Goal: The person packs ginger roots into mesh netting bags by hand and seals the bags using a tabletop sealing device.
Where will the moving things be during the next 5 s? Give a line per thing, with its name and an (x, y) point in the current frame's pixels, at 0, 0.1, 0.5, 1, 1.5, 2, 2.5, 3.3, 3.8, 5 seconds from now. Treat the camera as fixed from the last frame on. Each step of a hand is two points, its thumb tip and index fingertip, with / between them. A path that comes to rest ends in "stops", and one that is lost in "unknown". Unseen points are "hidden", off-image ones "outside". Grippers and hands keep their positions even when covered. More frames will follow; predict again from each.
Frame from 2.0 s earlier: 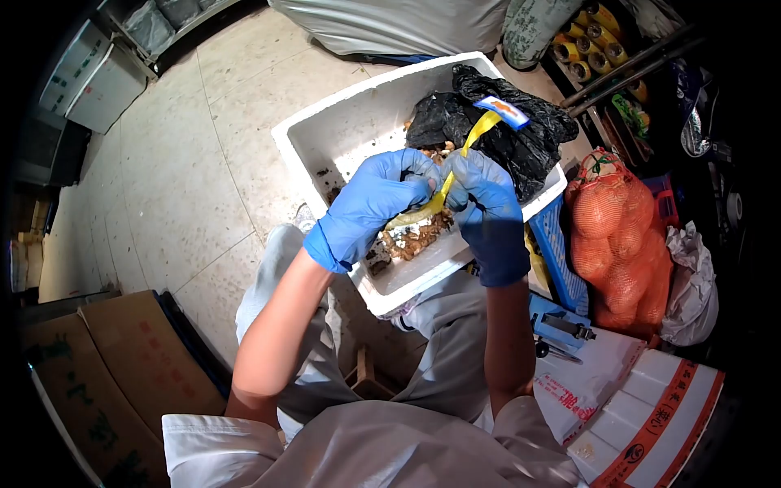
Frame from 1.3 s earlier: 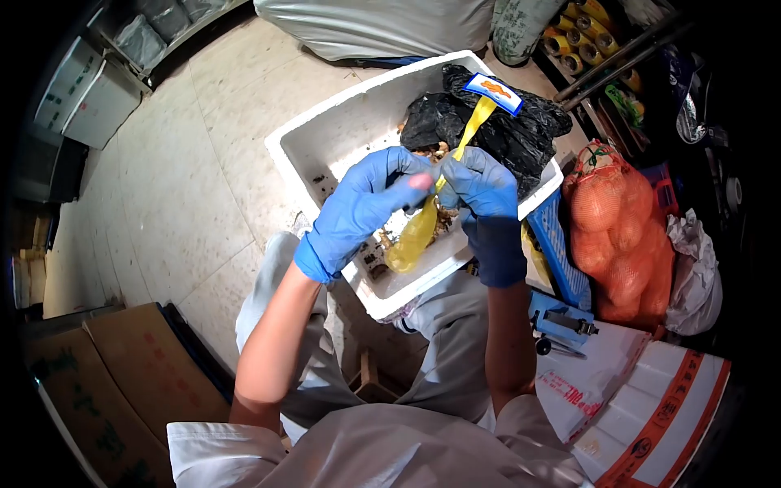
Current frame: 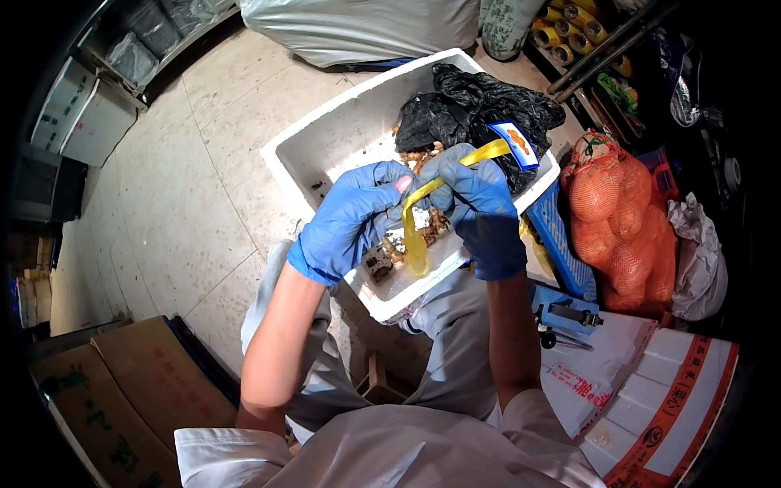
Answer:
yellow mesh bag with label: (437, 184) (430, 181) (649, 143) hidden hidden hidden hidden hidden hidden hidden
yellow mesh bag with label: hidden hidden hidden hidden hidden hidden hidden (488, 299) (476, 182) (422, 217)
left hand: (409, 185)/(417, 182) (399, 178)/(410, 176) (393, 145)/(415, 148) (481, 198)/(487, 200) (496, 216)/(500, 216) (493, 221)/(496, 222) (495, 227)/(499, 227) (498, 229)/(501, 230) (477, 177)/(472, 165) (429, 175)/(420, 175)
right hand: (446, 164)/(433, 168) (444, 162)/(431, 161) (594, 227)/(610, 213) (488, 322)/(486, 318) (476, 334)/(476, 334) (487, 301)/(489, 300) (447, 328)/(449, 327) (478, 306)/(484, 306) (477, 204)/(483, 191) (429, 160)/(430, 154)

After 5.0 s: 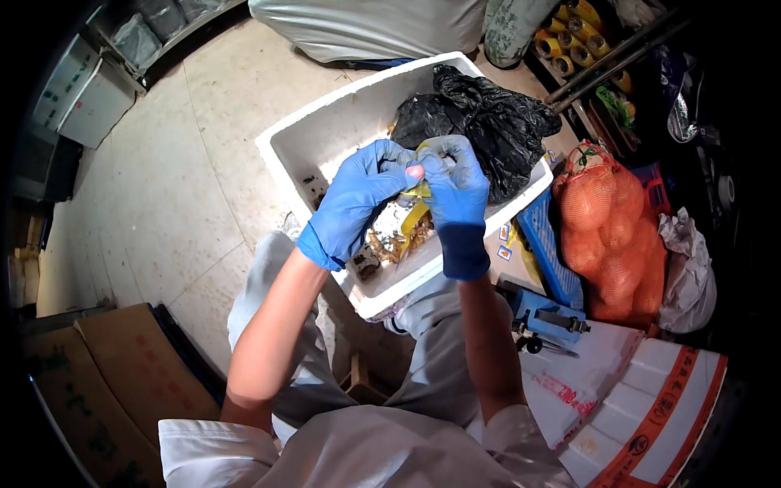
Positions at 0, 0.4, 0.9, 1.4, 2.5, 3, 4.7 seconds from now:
yellow mesh bag with label: (415, 210) (425, 182) (408, 189) (410, 194) (401, 170) (410, 186) (440, 189)
left hand: (425, 167)/(415, 167) (424, 159)/(421, 165) (405, 149)/(406, 160) (403, 153)/(406, 164) (394, 144)/(404, 150) (406, 159)/(399, 167) (402, 179)/(397, 183)
right hand: (425, 154)/(426, 148) (443, 152)/(449, 137) (427, 166)/(427, 157) (415, 171)/(418, 155) (422, 157)/(411, 154) (425, 154)/(428, 158) (445, 184)/(447, 157)

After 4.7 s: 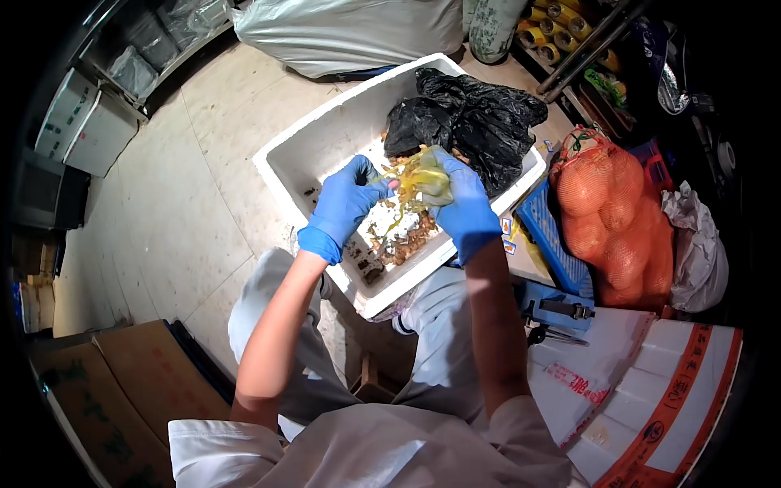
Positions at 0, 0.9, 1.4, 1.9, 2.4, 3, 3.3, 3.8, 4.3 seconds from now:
yellow mesh bag with label: (417, 185) (360, 184) (351, 180) (369, 187) (379, 179) (375, 177) (375, 179) (371, 178) (390, 186)
left hand: (379, 180)/(376, 184) (332, 162)/(344, 166) (324, 160)/(337, 162) (329, 172)/(333, 157) (355, 178)/(350, 162) (363, 178)/(359, 167) (353, 180)/(358, 165) (342, 164)/(359, 157) (358, 168)/(385, 169)
right hand: (422, 180)/(423, 154) (384, 186)/(379, 170) (378, 183)/(375, 164) (391, 173)/(382, 169) (403, 190)/(404, 164) (401, 182)/(394, 170) (382, 187)/(372, 171) (387, 191)/(381, 172) (403, 190)/(397, 160)

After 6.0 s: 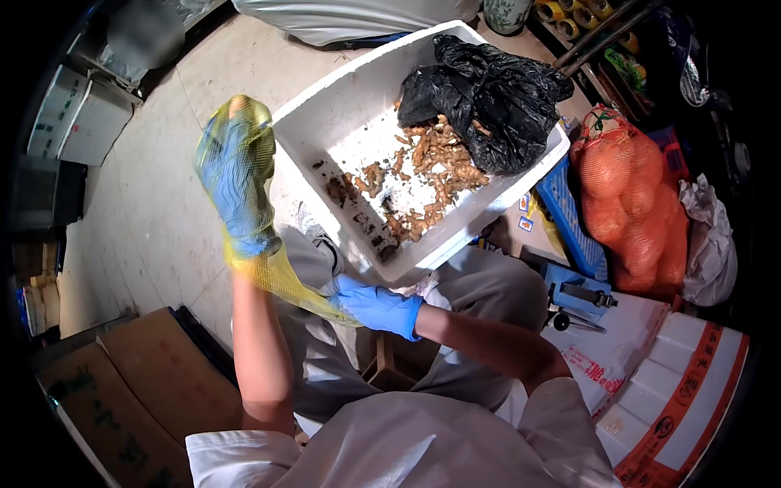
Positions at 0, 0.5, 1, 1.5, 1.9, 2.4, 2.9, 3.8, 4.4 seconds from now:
yellow mesh bag with label: (248, 207) (276, 199) (306, 188) (330, 185) (332, 190) (345, 173) (267, 170) (288, 160) (297, 163)
black plastic bag: (488, 98) (488, 98) (477, 85) (464, 73) (470, 81) (423, 87) (419, 106) (369, 127) (327, 152)
left hand: (251, 112)/(245, 100) (323, 134)/(313, 122) (356, 143)/(352, 136) (382, 143)/(380, 132) (381, 151)/(382, 140) (389, 142)/(387, 127) (290, 105)/(290, 108) (314, 112)/(309, 111) (317, 123)/(314, 117)
right hand: (352, 305)/(336, 297) (428, 156)/(434, 158) (517, 85)/(521, 85) (424, 61)/(403, 31) (525, 86)/(572, 75) (378, 115)/(381, 98) (443, 83)/(447, 34) (328, 164)/(324, 140) (321, 155)/(327, 148)

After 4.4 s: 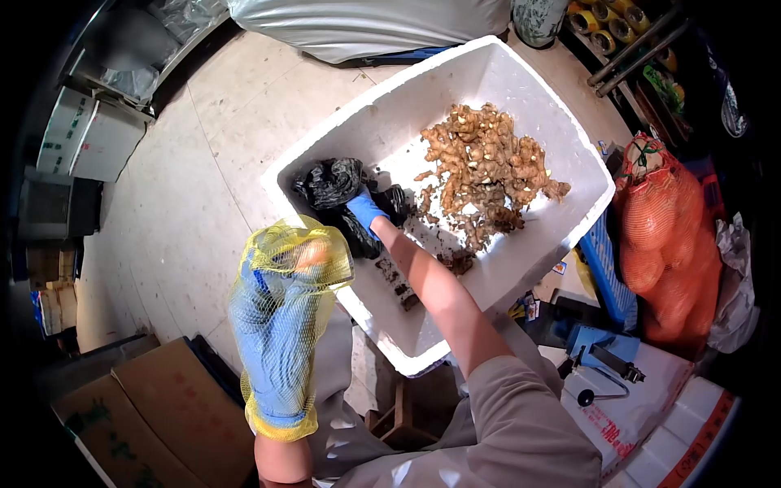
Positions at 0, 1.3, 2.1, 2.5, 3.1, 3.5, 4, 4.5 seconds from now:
yellow mesh bag with label: (286, 317) (374, 326) (357, 322) (329, 297) (298, 336) (309, 357) (304, 437) (307, 369)
black plastic bag: (344, 199) (272, 292) stops
large ginger root: (484, 156) (484, 156) (493, 144) (534, 100) (279, 220) (403, 280) (632, 439) (500, 426)
left hand: (307, 256)/(305, 233) (435, 282)/(434, 272) (431, 271)/(428, 271) (374, 221)/(362, 199) (198, 231)/(293, 147) (229, 279)/(367, 181) outside/(409, 279) (376, 439)/(424, 225)
right hand: (338, 196)/(345, 187) (532, 146)/(525, 151) (522, 133)/(513, 136) (563, 110)/(544, 89) (456, 241)/(462, 177) (455, 277)/(474, 234) (678, 270)/(678, 241) (577, 287)/(594, 225)

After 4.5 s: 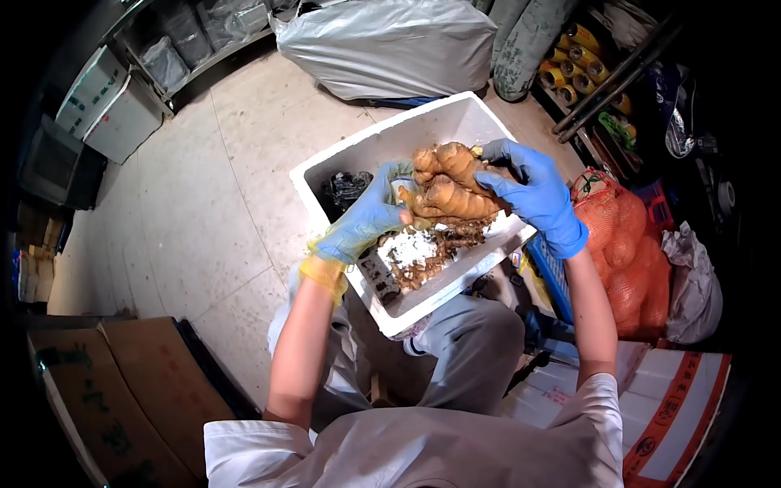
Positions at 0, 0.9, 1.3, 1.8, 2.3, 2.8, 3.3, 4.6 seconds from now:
yellow mesh bag with label: (362, 223) (373, 223) (368, 225) (404, 275) (402, 252) (422, 250) (436, 262) (454, 218)
large ginger root: (454, 187) (437, 184) (418, 197) (464, 319) (447, 318) (433, 325) (443, 325) (445, 218)
left hand: (410, 213)/(421, 171) (433, 212)/(415, 163) (423, 202)/(394, 174) (441, 297)/(461, 246) (434, 305)/(457, 246) (421, 318)/(457, 256) (437, 311)/(469, 255) (422, 207)/(400, 169)
right hand: (482, 178)/(486, 158) (450, 172)/(460, 156) (435, 192)/(439, 177) (402, 251)/(374, 246) (422, 203)/(412, 203) (478, 220)/(469, 215) (483, 249)/(475, 244) (538, 228)/(543, 215)

